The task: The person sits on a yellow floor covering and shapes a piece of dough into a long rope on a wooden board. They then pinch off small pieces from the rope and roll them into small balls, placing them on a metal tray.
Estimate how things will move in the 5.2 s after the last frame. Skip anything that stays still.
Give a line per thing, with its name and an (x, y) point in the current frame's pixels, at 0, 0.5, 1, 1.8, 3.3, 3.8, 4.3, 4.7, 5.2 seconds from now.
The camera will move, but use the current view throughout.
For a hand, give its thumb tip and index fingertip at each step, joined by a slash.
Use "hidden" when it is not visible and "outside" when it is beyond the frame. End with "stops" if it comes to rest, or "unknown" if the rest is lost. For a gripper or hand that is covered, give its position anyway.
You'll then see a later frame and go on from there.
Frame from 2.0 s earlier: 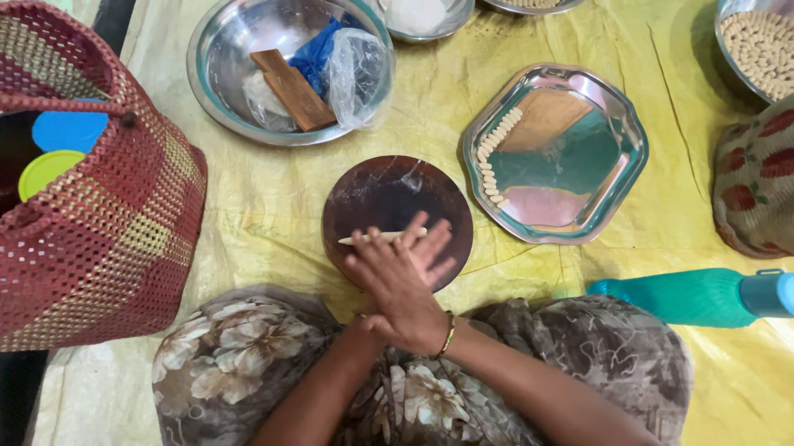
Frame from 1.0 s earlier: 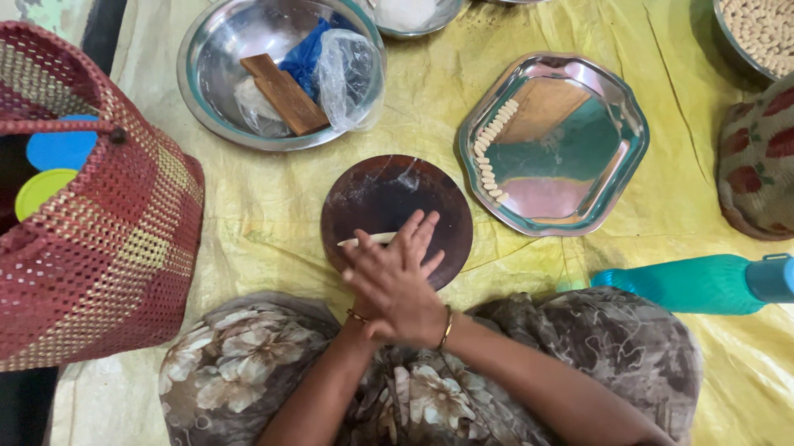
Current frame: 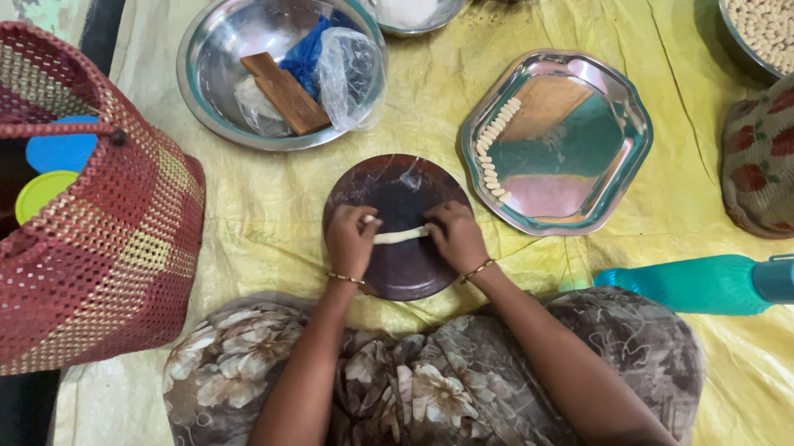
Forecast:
dough rope: (390, 237) (387, 236) (380, 243) (376, 246) (369, 251) stops
small dough ball: hidden hidden hidden (424, 247) hidden hidden hidden (392, 260) (335, 222)
left hand: (378, 224)/(372, 214) (374, 221)/(367, 196) (407, 239)/(410, 242) (412, 245)/(413, 249) (367, 244)/(424, 216) (356, 246)/(424, 219) (341, 252)/(402, 214) (397, 252)/(407, 238) (347, 218)/(337, 209)
right hand: (429, 227)/(428, 216) (415, 237)/(418, 227) (410, 243)/(407, 231) (427, 255)/(421, 251) (351, 338)/(342, 267) (347, 373)/(318, 302) (348, 364)/(317, 294) (456, 192)/(446, 176) (417, 235)/(414, 226)

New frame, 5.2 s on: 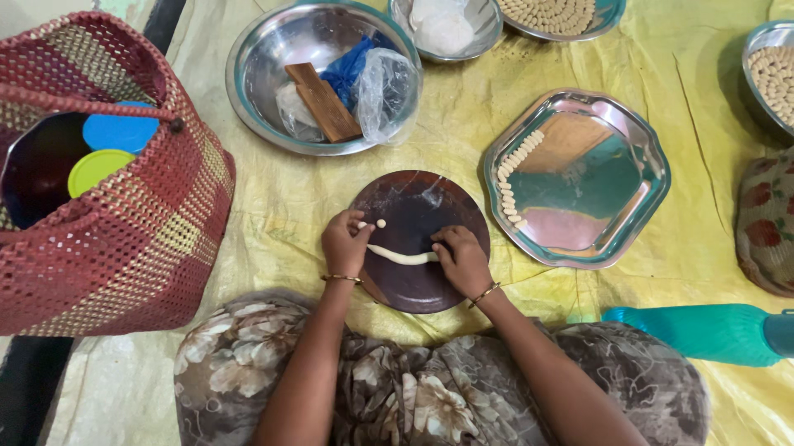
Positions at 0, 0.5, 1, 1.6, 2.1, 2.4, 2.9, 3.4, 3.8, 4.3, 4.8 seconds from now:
small dough ball: hidden hidden hidden (432, 256) (443, 259) (414, 262) hidden hidden hidden hidden hidden
left hand: (371, 224)/(362, 215) (372, 226)/(368, 212) (430, 254)/(428, 248) (423, 256)/(423, 262) (421, 251)/(419, 236) (399, 230)/(425, 226) (394, 241)/(442, 225) (410, 255)/(474, 249) (395, 258)/(446, 237) (387, 248)/(445, 241) (375, 222)/(374, 225)
right hand: (437, 247)/(434, 238) (431, 261)/(432, 242) (430, 259)/(431, 250) (430, 262)/(428, 253) (445, 269)/(441, 263) (421, 265)/(422, 260) (395, 239)/(431, 208) (376, 328)/(378, 264) (384, 320)/(380, 254) (379, 310)/(379, 248) (441, 238)/(451, 215)

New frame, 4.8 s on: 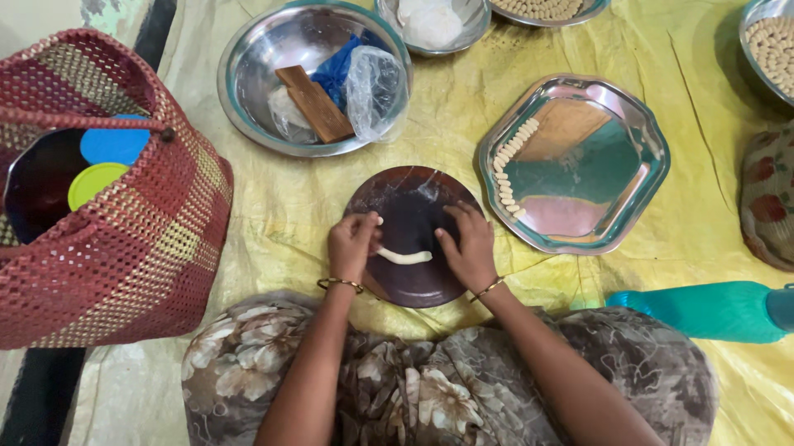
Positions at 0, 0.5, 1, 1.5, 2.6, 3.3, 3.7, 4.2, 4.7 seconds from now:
dough rope: (403, 258) (403, 258) (406, 258) (403, 254) (386, 256) (370, 259) stops
small dough ball: hidden hidden hidden hidden (430, 252) (396, 265) hidden hidden hidden
left hand: (374, 220)/(374, 224) (376, 232)/(369, 213) (387, 229)/(385, 222) (420, 256)/(418, 251) (416, 251)/(412, 247) (374, 229)/(412, 215) (375, 239)/(423, 214) (386, 250)/(448, 226) (387, 256)/(452, 239)
right hand: (440, 232)/(448, 209) (432, 243)/(434, 228) (424, 266)/(425, 244) (426, 258)/(423, 247) (434, 261)/(433, 258) (416, 259)/(415, 251) (372, 329)/(365, 268) (381, 327)/(366, 268) (386, 334)/(373, 272)

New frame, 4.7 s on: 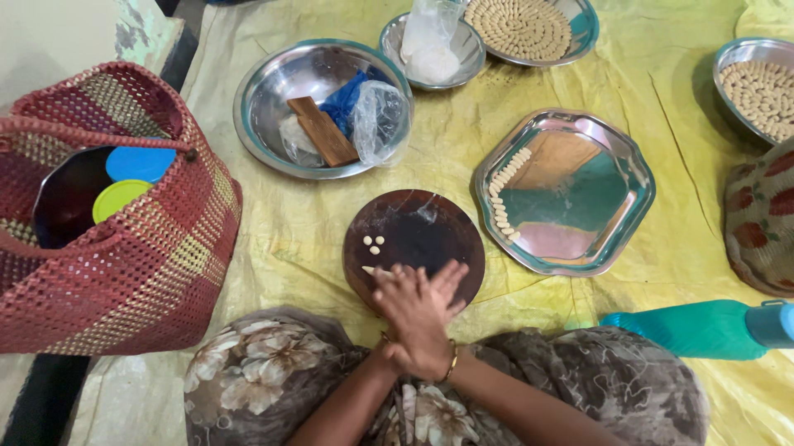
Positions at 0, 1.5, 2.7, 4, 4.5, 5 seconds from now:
dough rope: (375, 271) (375, 271) (400, 275) (394, 278) (403, 274) (411, 276)
small dough ball: hidden hidden hidden (422, 274) (433, 279) (427, 258)
left hand: (390, 273)/(453, 258) (371, 245)/(361, 242) (394, 256)/(391, 242) (411, 274)/(412, 282) (420, 273)/(415, 278) (409, 260)/(402, 258)
right hand: (390, 346)/(378, 287) (415, 277)/(418, 260) (411, 279)/(412, 267) (419, 280)/(420, 272) (437, 285)/(433, 283) (432, 263)/(429, 259)

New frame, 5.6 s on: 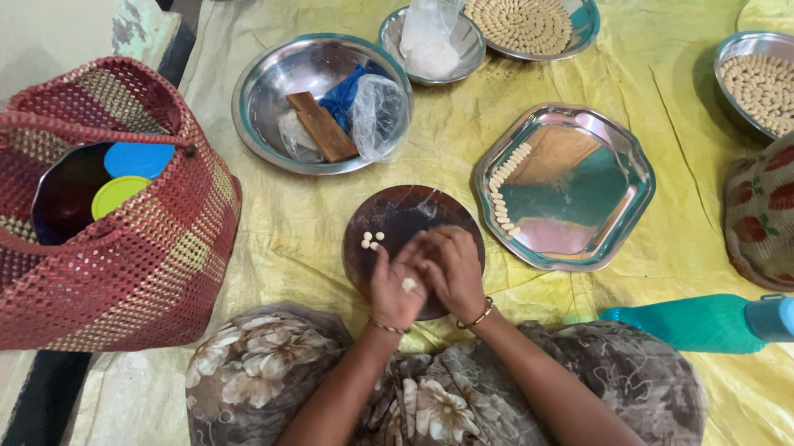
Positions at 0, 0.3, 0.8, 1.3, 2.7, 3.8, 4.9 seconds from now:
small dough ball: (408, 285) hidden hidden hidden hidden (373, 240) (377, 239)
left hand: (379, 246)/(425, 235) (376, 259)/(423, 229) (403, 272)/(443, 250) (430, 279)/(482, 271) (384, 275)/(443, 250) (380, 246)/(373, 232) (419, 266)/(422, 265)
right hand: (422, 261)/(424, 236) (369, 340)/(361, 286) (387, 340)/(376, 281) (396, 350)/(383, 288) (376, 351)/(363, 287) (420, 273)/(424, 253) (437, 260)/(430, 245)

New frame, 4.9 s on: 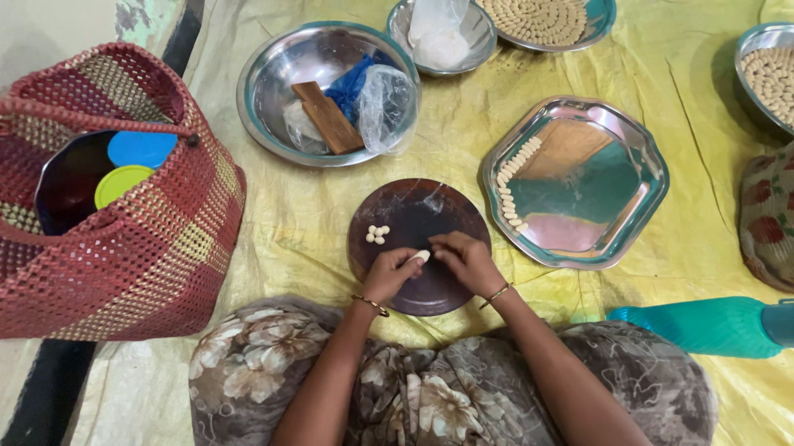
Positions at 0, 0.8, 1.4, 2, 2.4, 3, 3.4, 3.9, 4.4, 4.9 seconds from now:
small dough piece: hidden hidden (437, 259) (464, 229) (441, 242) hidden hidden hidden hidden hidden
left hand: (421, 260)/(424, 259) (421, 261)/(425, 270) (425, 262)/(428, 265) (419, 260)/(419, 247) (407, 247)/(418, 244) (392, 252)/(446, 241) (383, 269)/(419, 241) (385, 251)/(434, 234) (386, 264)/(432, 240) (379, 264)/(433, 241)
right hand: (440, 254)/(433, 239) (427, 267)/(424, 258) (438, 263)/(436, 256) (465, 234)/(470, 222) (449, 247)/(438, 238) (420, 274)/(419, 235) (400, 286)/(406, 239) (399, 328)/(388, 264) (375, 336)/(365, 283) (381, 321)/(376, 270)

